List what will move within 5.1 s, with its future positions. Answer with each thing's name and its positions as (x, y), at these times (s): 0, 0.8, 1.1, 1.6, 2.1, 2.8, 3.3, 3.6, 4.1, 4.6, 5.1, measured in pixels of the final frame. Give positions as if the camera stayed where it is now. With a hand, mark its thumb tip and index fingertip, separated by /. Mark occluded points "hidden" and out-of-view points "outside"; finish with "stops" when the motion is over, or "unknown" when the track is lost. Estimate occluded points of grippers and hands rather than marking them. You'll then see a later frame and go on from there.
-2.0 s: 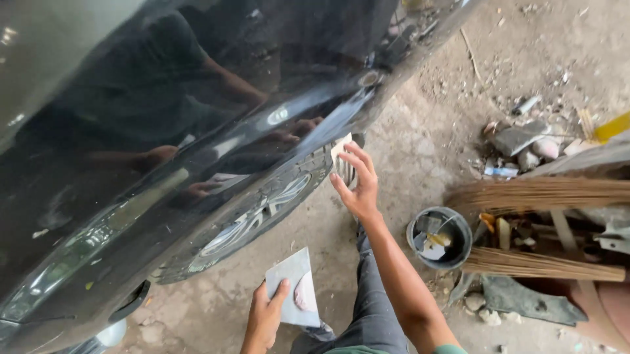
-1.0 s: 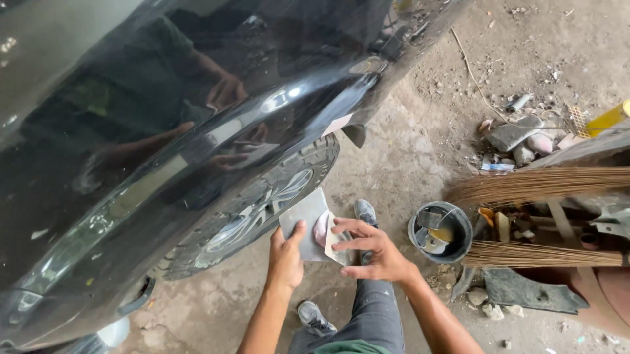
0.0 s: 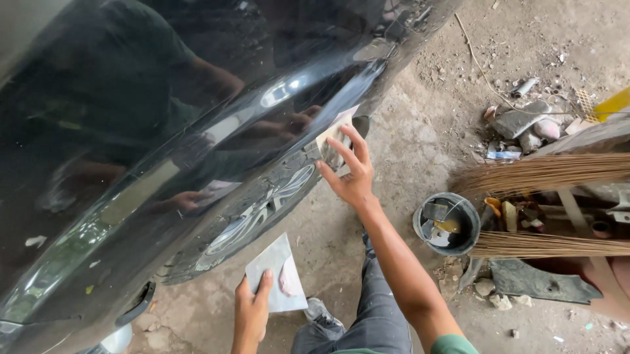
large metal plate with pink putty: (279, 275) (294, 257) (312, 247) (311, 231) (279, 269) (268, 290) (273, 290) (271, 291) (287, 312) outside outside
small metal putty spreader: (337, 143) (338, 227) (354, 258) (356, 248) (337, 153) (320, 170) (340, 137) (327, 168) (335, 336) outside outside
left hand: (269, 273)/(270, 266) (285, 252)/(283, 241) (301, 243)/(302, 230) (304, 225)/(307, 217) (270, 264)/(270, 254) (258, 286)/(259, 277) (264, 286)/(266, 281) (261, 288)/(261, 279) (269, 310)/(271, 287) outside/(260, 340) outside/(241, 329)
right hand: (319, 163)/(330, 140) (337, 259)/(331, 232) (357, 301)/(346, 274) (371, 284)/(346, 265) (321, 173)/(327, 152) (307, 186)/(313, 165) (322, 150)/(341, 127) (316, 185)/(323, 166) outside/(321, 347) outside outside

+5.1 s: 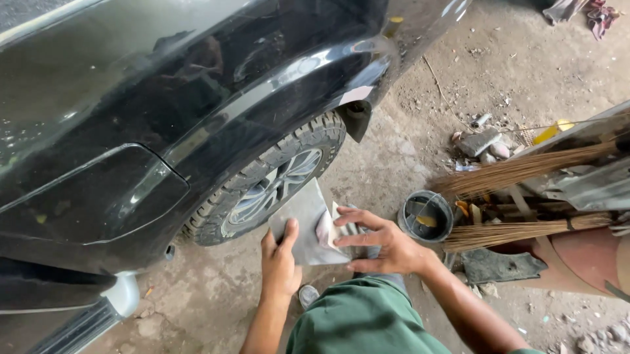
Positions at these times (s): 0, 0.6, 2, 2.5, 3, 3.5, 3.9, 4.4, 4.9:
large metal plate with pink putty: (305, 227) (314, 232) (325, 174) (331, 135) (301, 148) (294, 152) (287, 155) (271, 162) (304, 138)
small metal putty spreader: (348, 231) (350, 242) (397, 156) (368, 109) (368, 103) (362, 101) (351, 104) (332, 110) (336, 157)
left hand: (291, 222)/(294, 213) (305, 221)/(312, 212) (317, 162)/(317, 151) (326, 122)/(325, 120) (296, 134)/(299, 141) (290, 137)/(293, 141) (283, 142)/(287, 142) (265, 148)/(269, 148) (298, 129)/(298, 125)
right hand: (350, 267)/(337, 245) (372, 272)/(343, 257) (416, 155)/(391, 146) (365, 121)/(374, 98) (362, 115)/(375, 92) (358, 111)/(373, 88) (348, 111)/(364, 88) (327, 120)/(347, 93) (337, 188)/(340, 156)

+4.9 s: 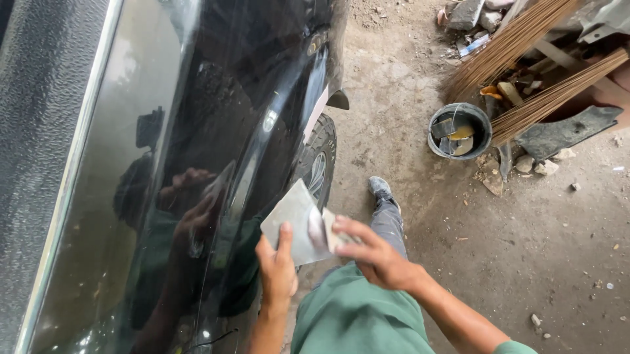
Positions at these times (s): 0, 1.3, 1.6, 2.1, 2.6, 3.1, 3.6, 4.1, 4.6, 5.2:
large metal plate with pink putty: (295, 224) (319, 210) (316, 207) (348, 162) (387, 161) (385, 174) (376, 182) (378, 176) (408, 83) (434, 103)
small metal putty spreader: (337, 232) (354, 231) (351, 215) (370, 89) (378, 60) (341, 155) (333, 164) (331, 165) (359, 102) (368, 16)
left hand: (285, 225)/(283, 212) (310, 213)/(311, 198) (306, 208)/(305, 196) (343, 168)/(338, 166) (367, 171)/(368, 170) (369, 186)/(370, 182) (360, 194)/(364, 194) (365, 190)/(369, 187) (402, 101)/(396, 92) (432, 118)/(424, 110)
right hand: (357, 252)/(340, 243) (373, 255)/(344, 246) (365, 250)/(343, 223) (401, 110)/(366, 106) (394, 62)/(368, 51) (352, 6)/(350, 32) (348, 29)/(350, 48) (406, 73)/(417, 76) (342, 59)/(351, 86) outside/(344, 44)

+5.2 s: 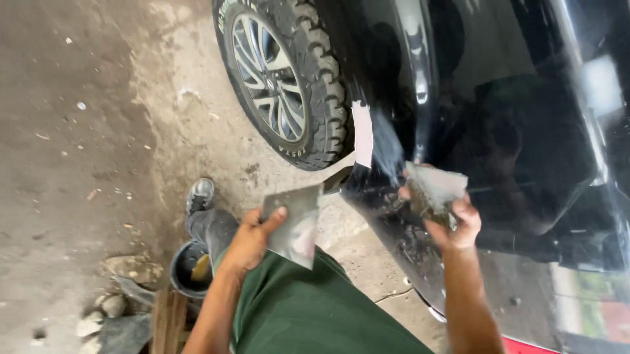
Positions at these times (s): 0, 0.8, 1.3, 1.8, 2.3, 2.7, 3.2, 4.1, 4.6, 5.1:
large metal plate with pink putty: (293, 223) (272, 249) (266, 251) (266, 247) (267, 245) (270, 242) (268, 237) (266, 229) (269, 225) (269, 179)
small metal putty spreader: (434, 194) (374, 170) (384, 171) (378, 154) (384, 156) (378, 148) (389, 149) (390, 131) (378, 119) (297, 198)
left hand: (284, 211)/(292, 212) (260, 245)/(268, 237) (255, 247)/(263, 239) (255, 244)/(263, 236) (257, 241)/(265, 234) (260, 237)/(268, 232) (257, 232)/(266, 226) (256, 224)/(265, 219) (258, 220)/(268, 219) (260, 173)/(271, 170)
right hand: (461, 203)/(427, 165) (378, 191)/(370, 175) (387, 189)/(385, 176) (384, 178)/(375, 161) (390, 179)/(387, 165) (384, 170)/(377, 154) (394, 174)/(391, 157) (399, 161)/(390, 138) (392, 145)/(380, 127) (287, 227)/(287, 199)

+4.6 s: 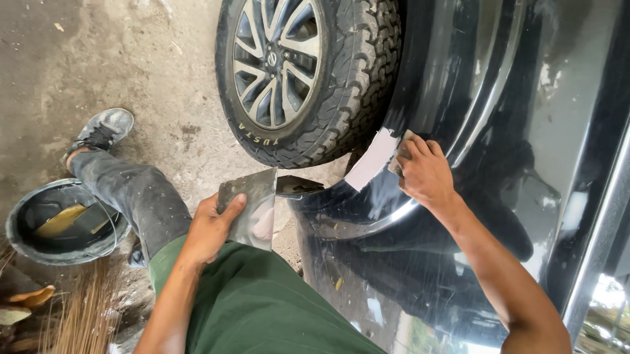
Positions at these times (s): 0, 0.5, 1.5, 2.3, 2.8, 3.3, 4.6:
large metal plate with pink putty: (250, 208) (294, 160) (250, 102) (360, 135) (422, 145) (328, 55) (316, 49)
small metal putty spreader: (403, 152) (324, 196) (350, 159) (378, 210) (364, 182) (370, 72) (378, 180)
left hand: (242, 197)/(248, 200) (290, 149)/(297, 151) (242, 80)/(248, 87) (358, 111)/(357, 119) (418, 149)/(428, 148) (347, 41)/(332, 50) (337, 47)/(324, 56)
right hand: (403, 181)/(401, 160) (303, 223)/(312, 191) (338, 156)/(340, 178) (357, 216)/(371, 202) (348, 171)/(372, 155) (337, 38)/(373, 48) (368, 163)/(383, 173)

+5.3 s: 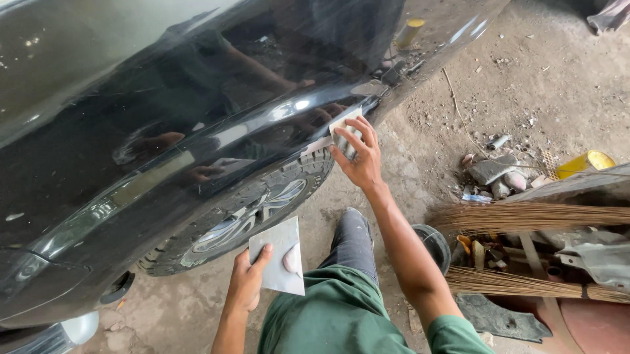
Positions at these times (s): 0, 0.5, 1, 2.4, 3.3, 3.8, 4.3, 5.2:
large metal plate with pink putty: (279, 256) (290, 254) (305, 250) (295, 260) (281, 275) (269, 294) (271, 309) outside
small metal putty spreader: (346, 134) (374, 156) (365, 153) (348, 137) (339, 273) (306, 327) (299, 312) outside
left hand: (269, 247)/(275, 243) (279, 244)/(286, 242) (297, 239)/(303, 240) (286, 252)/(291, 255) (269, 294)/(270, 275) (266, 312)/(265, 285) (250, 312)/(258, 307) outside
right hand: (333, 150)/(336, 132) (361, 168)/(366, 149) (354, 167)/(357, 148) (334, 151)/(337, 133) (340, 311)/(325, 283) outside/(284, 331) outside/(297, 340) outside

